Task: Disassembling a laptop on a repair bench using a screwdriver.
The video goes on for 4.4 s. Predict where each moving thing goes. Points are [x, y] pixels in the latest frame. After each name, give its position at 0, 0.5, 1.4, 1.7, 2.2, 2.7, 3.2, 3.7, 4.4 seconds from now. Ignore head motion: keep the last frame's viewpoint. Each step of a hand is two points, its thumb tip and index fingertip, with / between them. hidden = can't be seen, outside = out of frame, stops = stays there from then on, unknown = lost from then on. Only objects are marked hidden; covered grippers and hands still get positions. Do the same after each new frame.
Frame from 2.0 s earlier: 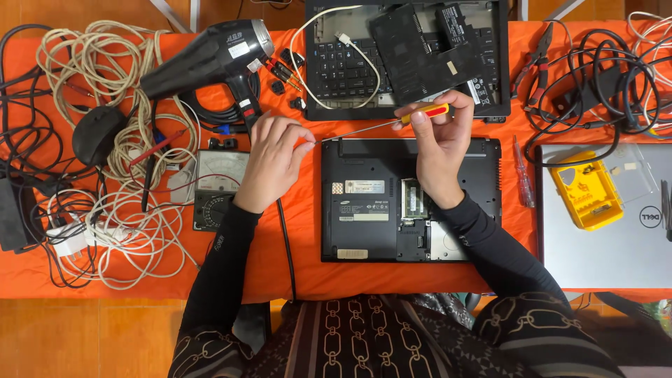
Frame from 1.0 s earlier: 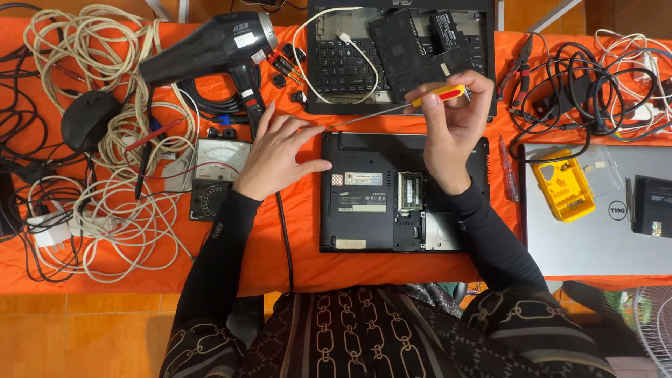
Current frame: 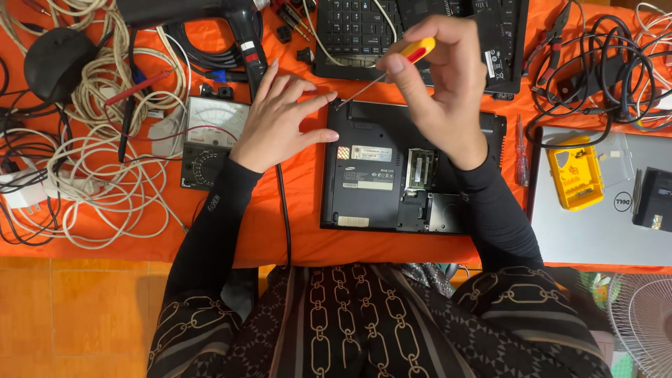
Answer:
yellow and red screwdriver: [396, 66] [387, 69] [362, 72] [358, 94] [333, 45] outside [368, 88] [357, 103] [343, 123]
left hand: [337, 139]/[334, 95] [338, 138]/[334, 94] [333, 139]/[333, 91] [328, 135]/[327, 91] [326, 114]/[317, 83] [281, 50]/[264, 29] [329, 125]/[320, 102] [326, 129]/[317, 103] [321, 143]/[308, 116]
right hand: [395, 59]/[420, 41] [385, 59]/[406, 44] [358, 76]/[349, 46] [353, 101]/[354, 74] [337, 70]/[315, 32] [350, 2]/outside [363, 103]/[359, 66] [345, 123]/[330, 98] [349, 130]/[338, 107]

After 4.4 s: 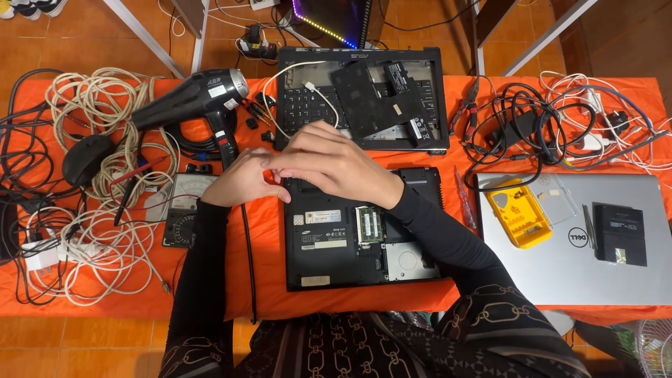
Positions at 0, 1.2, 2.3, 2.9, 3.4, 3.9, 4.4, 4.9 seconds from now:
right hand: [285, 177]/[269, 160] [286, 167]/[266, 150] [282, 172]/[264, 153] [280, 168]/[258, 149] [280, 171]/[258, 149] [278, 177]/[255, 153] [280, 176]/[261, 154] [282, 171]/[261, 146]

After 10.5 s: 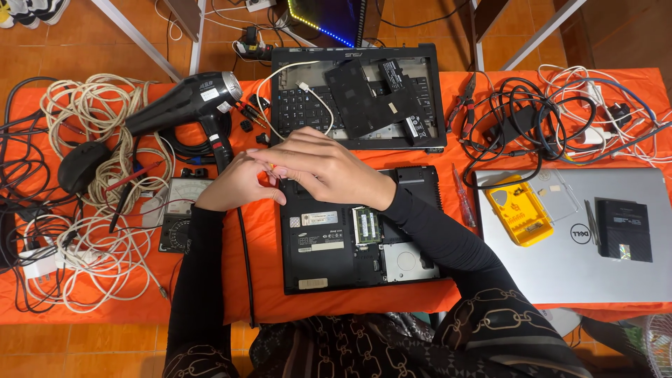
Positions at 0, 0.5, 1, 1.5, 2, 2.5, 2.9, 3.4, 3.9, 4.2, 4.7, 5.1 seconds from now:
right hand: [278, 174]/[252, 151] [276, 178]/[252, 155] [274, 180]/[256, 160] [273, 179]/[252, 161] [269, 183]/[245, 166] [266, 185]/[246, 167] [273, 179]/[245, 158] stops

